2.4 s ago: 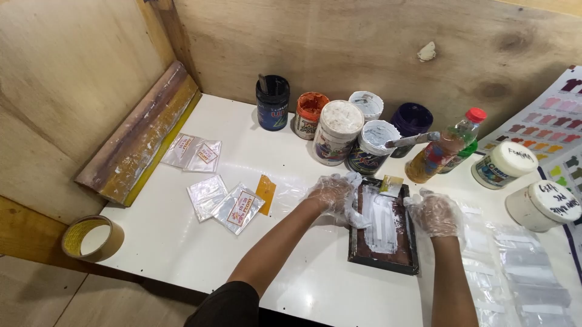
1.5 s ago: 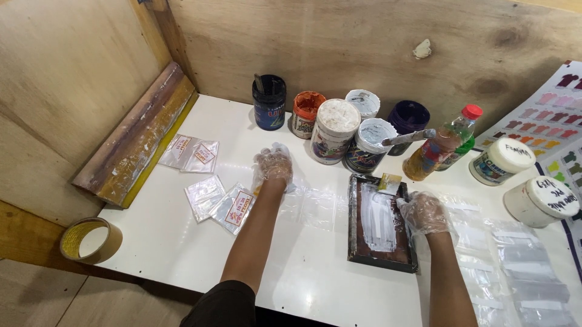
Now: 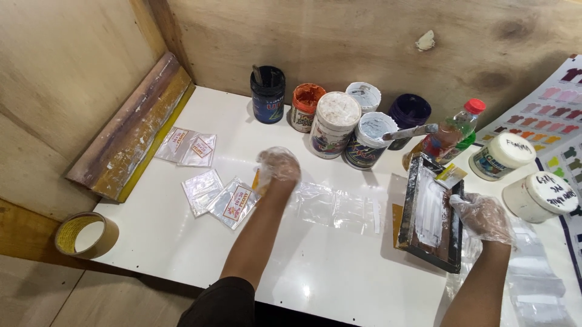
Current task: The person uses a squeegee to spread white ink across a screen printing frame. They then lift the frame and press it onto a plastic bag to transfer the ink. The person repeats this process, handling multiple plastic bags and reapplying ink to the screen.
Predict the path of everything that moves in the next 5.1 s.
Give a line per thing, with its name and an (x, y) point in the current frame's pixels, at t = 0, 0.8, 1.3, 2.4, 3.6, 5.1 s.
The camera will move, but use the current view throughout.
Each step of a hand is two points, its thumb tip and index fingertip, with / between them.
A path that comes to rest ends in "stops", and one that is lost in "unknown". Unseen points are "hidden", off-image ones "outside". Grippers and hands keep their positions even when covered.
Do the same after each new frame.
screen printing frame: (431, 213) (414, 217) (404, 219) (405, 218) (405, 219) (435, 210)
strip of clear plastic bags: (335, 209) (321, 194) (308, 185) (312, 182) (328, 199) (334, 204)
small yellow squeegee: (449, 176) (429, 178) (415, 181) (419, 181) (419, 181) (457, 176)
left hand: (288, 184)/(280, 165) (275, 156)/(270, 148) (264, 144)/(261, 144) (274, 148)/(275, 147) (319, 164)/(317, 155) (396, 248)/(392, 228)
right hand: (453, 198)/(457, 205) (435, 197)/(446, 200) (424, 198)/(429, 197) (372, 196)/(372, 180) (434, 203)/(439, 203) (459, 198)/(463, 201)

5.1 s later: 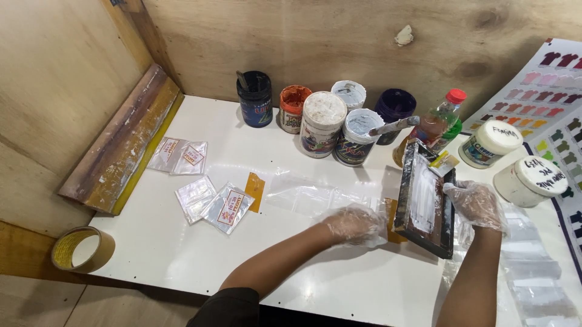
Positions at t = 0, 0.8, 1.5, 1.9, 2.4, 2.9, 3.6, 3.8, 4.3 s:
screen printing frame: (426, 199) (428, 195) (414, 203) (407, 211) stops
small yellow squeegee: (443, 163) (448, 159) (426, 165) (422, 173) (418, 176) stops
left hand: (386, 239)/(382, 220) (368, 264)/(397, 217) (301, 197)/(291, 172) (287, 194)/(281, 182) (271, 199)/(267, 192) (271, 190)/(263, 188) (270, 191)/(266, 189) stops
right hand: (447, 186)/(452, 189) (449, 184)/(453, 188) (431, 187)/(436, 188) (423, 186)/(435, 191) (424, 179)/(430, 179) (415, 172)/(419, 172) (362, 195)/(363, 182) (350, 190)/(353, 185) (356, 194)/(358, 194)

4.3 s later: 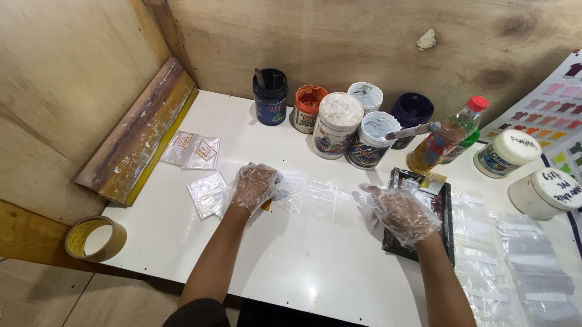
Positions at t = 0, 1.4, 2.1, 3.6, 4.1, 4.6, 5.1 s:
screen printing frame: (417, 217) (437, 222) (436, 215) (436, 206) (384, 212) (353, 213) (354, 212)
small yellow squeegee: (433, 183) (447, 179) (445, 173) (448, 167) (396, 172) (368, 173) (369, 172)
left hand: (277, 191)/(273, 188) (276, 192)/(267, 191) (275, 179)/(267, 175) (389, 277)/(404, 245) (335, 214)/(339, 176) (337, 211)/(334, 170) (334, 219)/(336, 185)
right hand: (368, 197)/(370, 197) (464, 205)/(482, 205) (452, 199)/(464, 202) (451, 193)/(460, 197) (399, 199)/(409, 198) (374, 200)/(384, 194) (378, 200)/(387, 189)

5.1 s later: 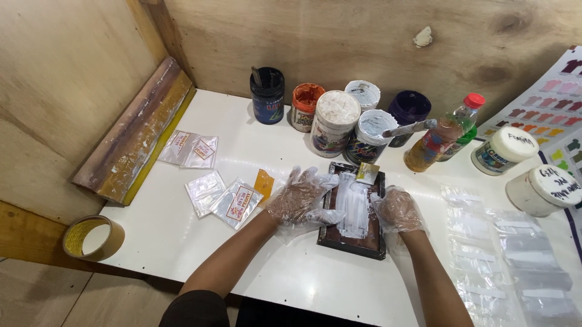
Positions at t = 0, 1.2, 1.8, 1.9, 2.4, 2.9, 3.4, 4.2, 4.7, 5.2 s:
long ink spatula: (404, 130) (413, 128) (452, 128) (468, 131) (438, 158) (418, 160) (424, 159) (424, 158) (422, 161) (412, 157)
left hand: (333, 218)/(335, 184) (325, 210)/(328, 191) (334, 219)/(331, 185) (335, 218)/(335, 183) (330, 218)/(328, 185) (328, 220)/(326, 187) (323, 209)/(328, 188) (330, 219)/(327, 186) stops
right hand: (377, 199)/(386, 188) (416, 119)/(427, 121) (492, 117)/(517, 126) (525, 121)/(529, 127) (488, 134)/(500, 138) (449, 132)/(455, 141) (455, 132)/(467, 149) (456, 127)/(461, 141) (453, 128)/(463, 136) (442, 125)/(444, 123)

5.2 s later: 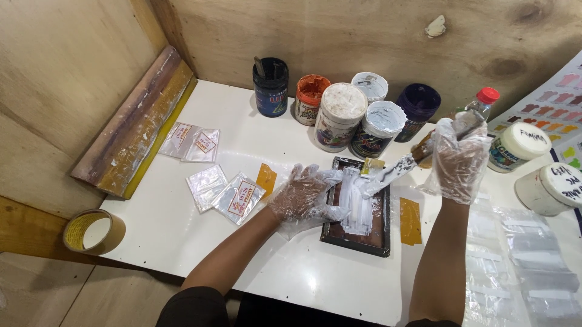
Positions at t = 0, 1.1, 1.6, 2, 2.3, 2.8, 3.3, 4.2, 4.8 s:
long ink spatula: (418, 154) (403, 154) (401, 154) (399, 152) (398, 152) (401, 155) (410, 158) (407, 154) (407, 152)
left hand: (335, 215)/(330, 182) (327, 204)/(333, 185) (322, 203)/(331, 186) (323, 204)/(332, 187) (325, 206)/(335, 187) (325, 204)/(336, 186) (324, 201)/(334, 185) (329, 206)/(334, 186) (331, 201)/(337, 184)
right hand: (451, 122)/(454, 120) (413, 126)/(423, 120) (409, 128)/(421, 116) (405, 130)/(418, 118) (406, 127)/(417, 121) (414, 124)/(427, 117) (431, 120)/(447, 119) (432, 120)/(452, 115) (426, 121)/(444, 117)

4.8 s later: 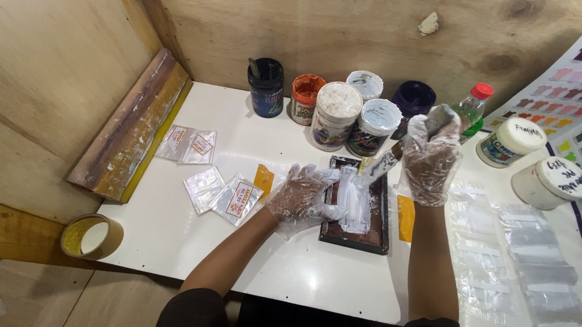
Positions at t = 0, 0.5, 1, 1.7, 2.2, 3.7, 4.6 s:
long ink spatula: (401, 149) (399, 148) (406, 146) (424, 147) (416, 155) (415, 158) (418, 163)
left hand: (328, 199)/(334, 182) (324, 201)/(333, 181) (326, 206)/(330, 184) (336, 217)/(333, 178) (334, 216)/(332, 178) (331, 216)/(327, 180) (317, 202)/(326, 184)
right hand: (420, 117)/(437, 113) (416, 118)/(434, 111) (432, 117)/(447, 110) (471, 117)/(473, 117) (454, 124)/(459, 118) (467, 139)/(461, 129) (467, 142)/(470, 136)

